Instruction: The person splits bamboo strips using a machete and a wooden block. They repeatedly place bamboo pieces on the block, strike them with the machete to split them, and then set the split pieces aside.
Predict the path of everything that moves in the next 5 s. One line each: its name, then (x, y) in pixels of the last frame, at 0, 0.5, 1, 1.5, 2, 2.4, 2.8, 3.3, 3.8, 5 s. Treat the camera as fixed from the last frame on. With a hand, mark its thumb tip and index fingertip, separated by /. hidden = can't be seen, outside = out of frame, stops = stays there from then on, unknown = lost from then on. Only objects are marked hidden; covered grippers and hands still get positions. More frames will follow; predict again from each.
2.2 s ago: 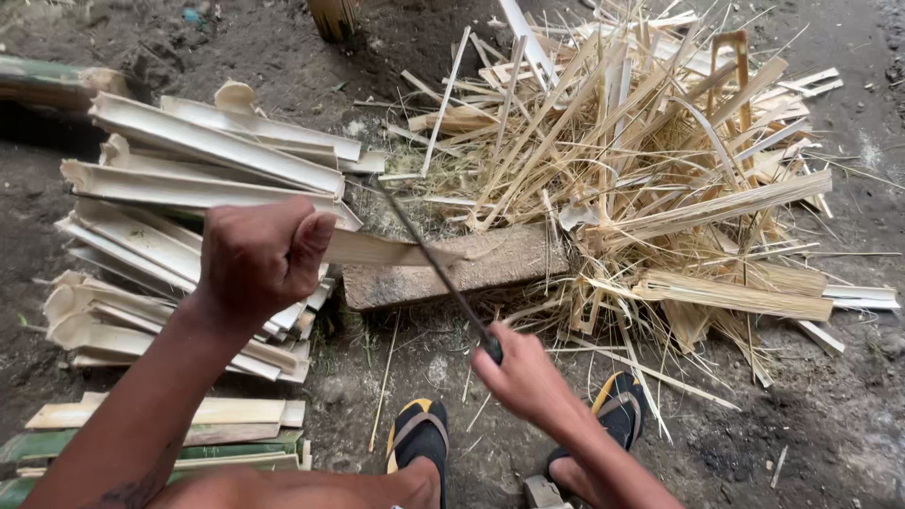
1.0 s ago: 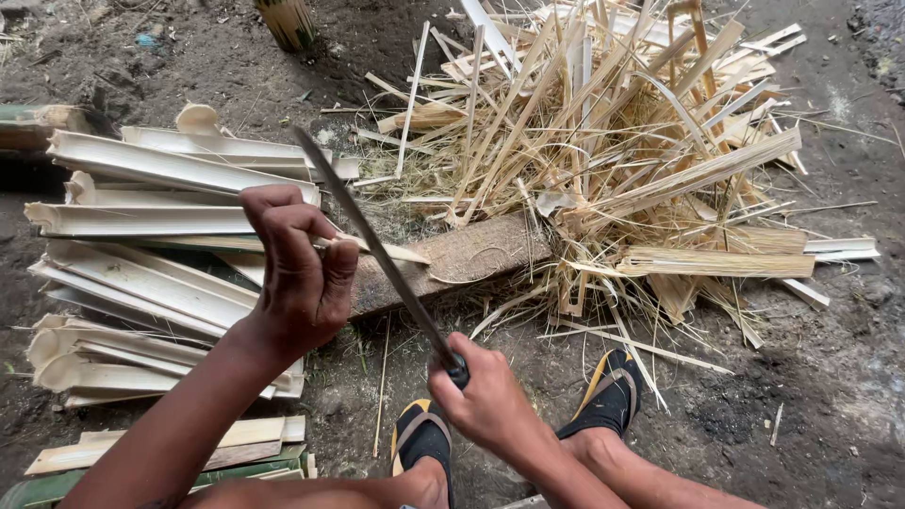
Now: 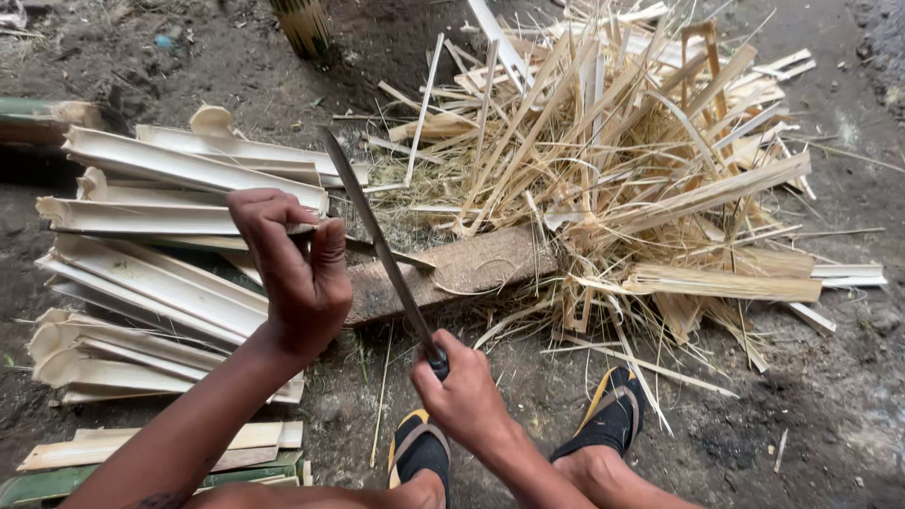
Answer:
machete with a black handle: (396, 276) (444, 291) (472, 325) (466, 333) (376, 327) (345, 320) (414, 292) (433, 285) (465, 309) (462, 304)
flat green-backed bamboo slat with a worn patch: (356, 245) (338, 245) (340, 286) (269, 231) (217, 299) (226, 263) (282, 254) (315, 228) (290, 244) (260, 241)
left hand: (348, 227)/(310, 223) (318, 202)/(290, 211) (305, 233)/(360, 256) (354, 218)/(349, 199) (205, 308)/(222, 313) (188, 293)/(206, 299) (284, 252)/(242, 235) (317, 179)/(254, 173) (288, 214)/(269, 181) (348, 242)/(338, 216)
right hand: (421, 366)/(424, 370) (455, 338)/(461, 342) (484, 371)/(487, 379) (471, 385)/(478, 383) (411, 373)/(417, 368) (422, 386)/(425, 378) (452, 370)/(454, 373) (460, 350)/(462, 355) (476, 348)/(485, 357) (472, 346)/(482, 351)

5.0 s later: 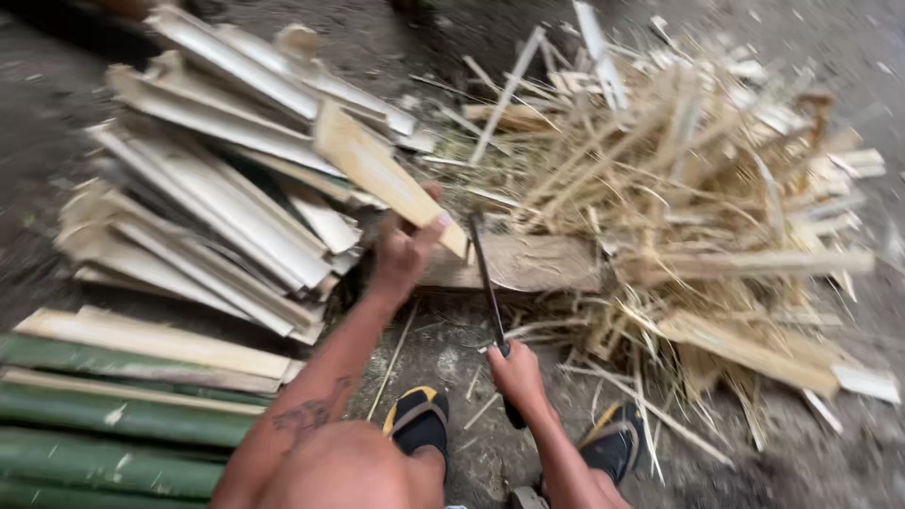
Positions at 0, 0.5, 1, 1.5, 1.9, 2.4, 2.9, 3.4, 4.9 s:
machete with a black handle: (491, 300) (330, 334) (308, 309) (340, 265) (359, 243) (486, 287) (511, 235) (520, 265) (575, 213)
flat green-backed bamboo slat with a worn patch: (389, 180) (58, 411) (121, 436) stops
curved green-backed bamboo strip: (163, 280) (163, 280) (163, 280) (158, 253) outside (428, 194) (472, 179) (477, 199) (519, 270)
white bamboo strip with a round node end: hidden hidden (113, 302) (113, 302) (251, 340) (254, 310) stops
left hand: (431, 207)/(426, 178) (178, 365)/(113, 398) (267, 336)/(264, 308) (263, 267)/(261, 270) outside (396, 102)/(407, 120) (474, 109)/(471, 122) (503, 229)/(492, 203) (516, 286)/(513, 264)
right hand: (490, 343)/(497, 350) (367, 372)/(382, 366) (341, 361)/(364, 363) (358, 329)/(372, 338) (371, 315)/(382, 322) (475, 320)/(494, 313) (483, 295)/(490, 292) (501, 325)/(513, 308) (548, 386)/(556, 367)

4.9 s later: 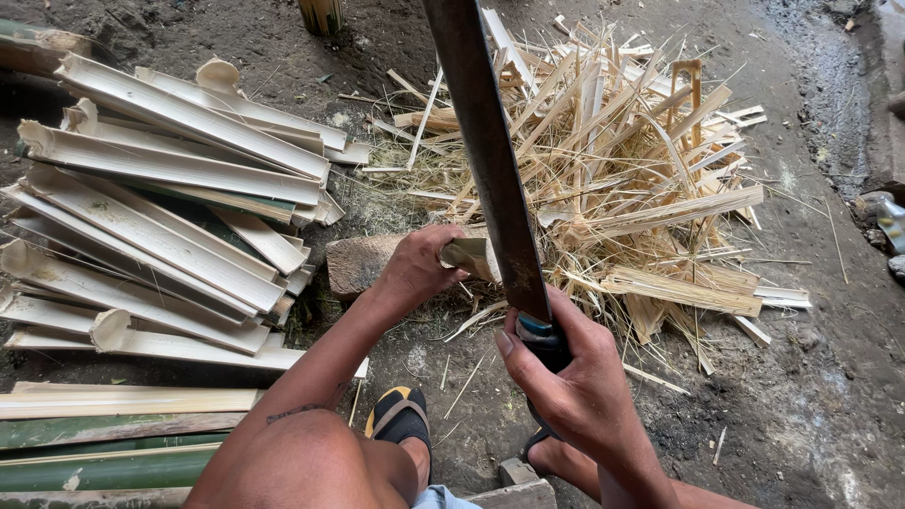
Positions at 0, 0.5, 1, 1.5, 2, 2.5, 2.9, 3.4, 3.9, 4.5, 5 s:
machete with a black handle: (498, 184) (517, 187) (507, 172) (493, 171) (498, 175) (504, 179) (502, 176) (500, 156) (535, 114) (479, 151) (440, 176)
curved green-backed bamboo strip: (467, 254) (479, 252) (466, 251) (463, 253) (468, 257) (474, 259) (480, 259) (476, 233) (507, 170) (516, 140) (488, 153)
left hand: (469, 272)/(461, 251) (480, 263)/(462, 248) (470, 269)/(459, 251) (467, 273)/(455, 252) (469, 274)/(456, 255) (473, 267)/(457, 256) (472, 264)/(458, 255) (468, 267)/(438, 224) outside (445, 27)/(434, 76) (381, 60)/(391, 61)
right hand: (504, 345)/(509, 327) (511, 332)/(537, 300) (505, 327)/(512, 288) (502, 327)/(508, 272) (507, 337)/(510, 286) (520, 341)/(542, 310) (527, 343)/(548, 313) (518, 292)/(548, 265) (575, 243)/(593, 209) (528, 253)/(534, 232) (477, 261)/(482, 253)

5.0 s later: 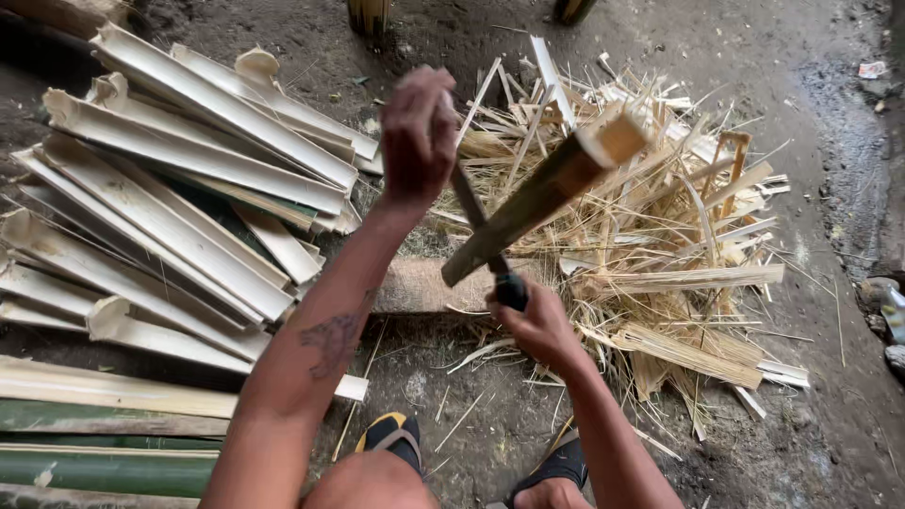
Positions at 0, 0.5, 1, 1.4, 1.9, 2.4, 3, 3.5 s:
machete with a black handle: (477, 219) (454, 285) (448, 314) (445, 289) (497, 201) (460, 271) (536, 303) (420, 298)
curved green-backed bamboo strip: (530, 205) (487, 174) (452, 215) (446, 207) hidden hidden (364, 280) (410, 307)
pale inner bamboo sliver: hidden (533, 152) (488, 224) (479, 212) (538, 208) (689, 270) stops
left hand: (440, 97)/(447, 96) (498, 139)/(493, 125) (440, 181)/(458, 185) (434, 168)/(449, 172) (431, 167)/(445, 172) (427, 157)/(442, 159) (312, 256)/(300, 273) (373, 284)/(350, 317)
right hand: (499, 309)/(503, 300) (445, 310)/(459, 305) (435, 324)/(451, 310) (438, 320)/(452, 315) (461, 312)/(474, 309) (446, 349)/(456, 346) (494, 361)/(509, 356) (431, 401)/(437, 409)

